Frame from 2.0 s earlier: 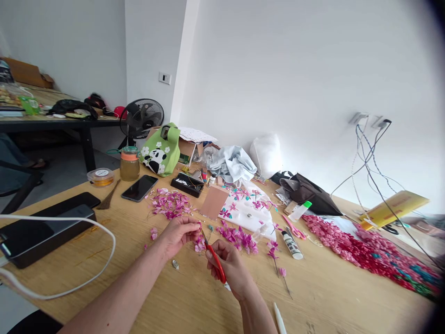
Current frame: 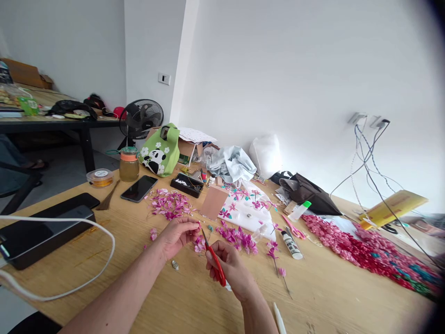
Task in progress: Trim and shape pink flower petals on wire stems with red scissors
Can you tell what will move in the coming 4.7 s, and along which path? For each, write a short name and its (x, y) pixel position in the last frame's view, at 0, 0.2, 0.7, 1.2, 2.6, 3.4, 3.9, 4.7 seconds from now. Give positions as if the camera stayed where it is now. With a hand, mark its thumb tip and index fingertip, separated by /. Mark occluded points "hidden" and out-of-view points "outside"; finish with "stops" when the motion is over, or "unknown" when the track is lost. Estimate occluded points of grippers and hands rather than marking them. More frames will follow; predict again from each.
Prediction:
red-handled scissors: (214, 258) (219, 253) (222, 247) (226, 261) (224, 273) stops
pink petal on wire stem: (199, 225) (200, 226) (207, 239) (201, 238) (201, 251) stops
left hand: (201, 226)/(199, 225) (201, 227)/(200, 225) (208, 236)/(206, 236) (203, 238)/(205, 239) (203, 250)/(207, 253) stops
right hand: (205, 249)/(211, 257) (212, 243)/(214, 252) (218, 237)/(217, 244) (220, 255)/(224, 267) (212, 279)/(222, 279) stops

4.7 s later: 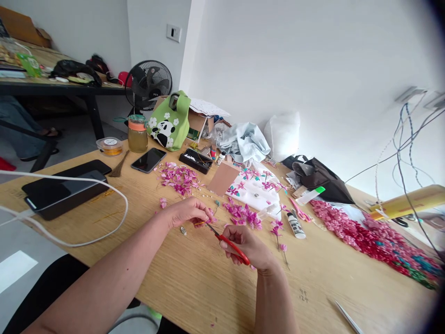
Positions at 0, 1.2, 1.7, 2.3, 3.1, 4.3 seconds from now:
pink petal on wire stem: (209, 222) (209, 222) (209, 222) (209, 222) (210, 222) (210, 213)
left hand: (211, 221)/(215, 224) (211, 220)/(215, 223) (211, 221)/(215, 225) (211, 220)/(215, 224) (213, 220)/(215, 224) (213, 212)/(214, 214)

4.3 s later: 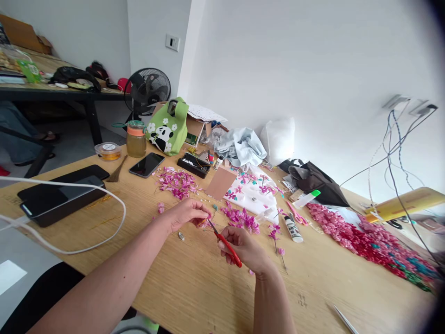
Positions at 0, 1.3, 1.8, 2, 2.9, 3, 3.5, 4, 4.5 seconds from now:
red-handled scissors: (227, 245) (226, 225) (227, 225) (228, 225) (224, 243) (222, 241) (221, 237) stops
pink petal on wire stem: (209, 217) (214, 214) (213, 218) (214, 219) (205, 205) stops
left hand: (211, 216)/(212, 219) (217, 209)/(214, 216) (218, 214)/(214, 219) (217, 216)/(213, 220) (208, 203)/(204, 209) stops
right hand: (215, 247)/(223, 245) (215, 224)/(223, 222) (217, 223)/(222, 223) (219, 222)/(224, 222) (216, 239)/(220, 242) (210, 238)/(217, 241) (208, 231)/(216, 238) stops

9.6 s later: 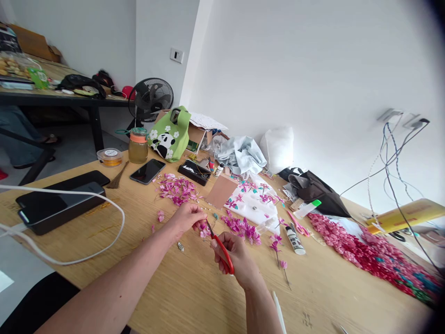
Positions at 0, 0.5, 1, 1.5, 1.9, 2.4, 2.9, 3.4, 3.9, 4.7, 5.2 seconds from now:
red-handled scissors: (221, 248) (222, 248) (222, 248) (223, 248) (223, 249) (222, 249) (221, 247) (208, 241) (213, 239) (214, 239) (209, 240)
left hand: (208, 215)/(204, 222) (208, 216)/(204, 222) (208, 216)/(204, 222) (208, 218)/(204, 223) (209, 219)/(205, 224) (209, 216)/(205, 222) (210, 211)/(205, 217) (211, 209)/(206, 212) (213, 213)/(209, 215) stops
right hand: (209, 241)/(216, 249) (209, 240)/(216, 249) (208, 242)/(219, 250) (210, 242)/(218, 251) (208, 244)/(220, 251) (208, 242)/(218, 250) (210, 242)/(217, 248) (200, 232)/(206, 241) (208, 227)/(210, 238) (209, 227)/(212, 237) (205, 232)/(211, 240)

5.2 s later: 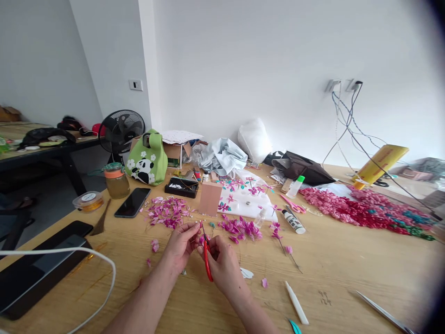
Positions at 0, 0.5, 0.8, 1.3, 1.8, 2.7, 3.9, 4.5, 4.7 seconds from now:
red-handled scissors: (207, 254) (207, 253) (208, 252) (208, 252) (216, 246) (226, 238) (215, 255) (221, 247) (233, 233)
pink petal on wire stem: (200, 225) (200, 225) (200, 225) (200, 225) (198, 224) (209, 239) (201, 229) (200, 229) (198, 225)
left hand: (203, 225)/(201, 228) (204, 225)/(201, 231) (203, 225)/(199, 233) (203, 226)/(200, 231) (202, 224)/(199, 228) (210, 234)/(207, 243) (204, 229)/(202, 233) (202, 229)/(200, 232) (201, 225)/(198, 230)
right hand: (201, 248)/(208, 253) (201, 248)/(208, 254) (200, 247)/(208, 254) (204, 248)/(209, 255) (209, 239)/(215, 244) (217, 235)/(225, 234) (204, 249)/(211, 253) (212, 239)/(217, 244) (225, 226)/(227, 233)

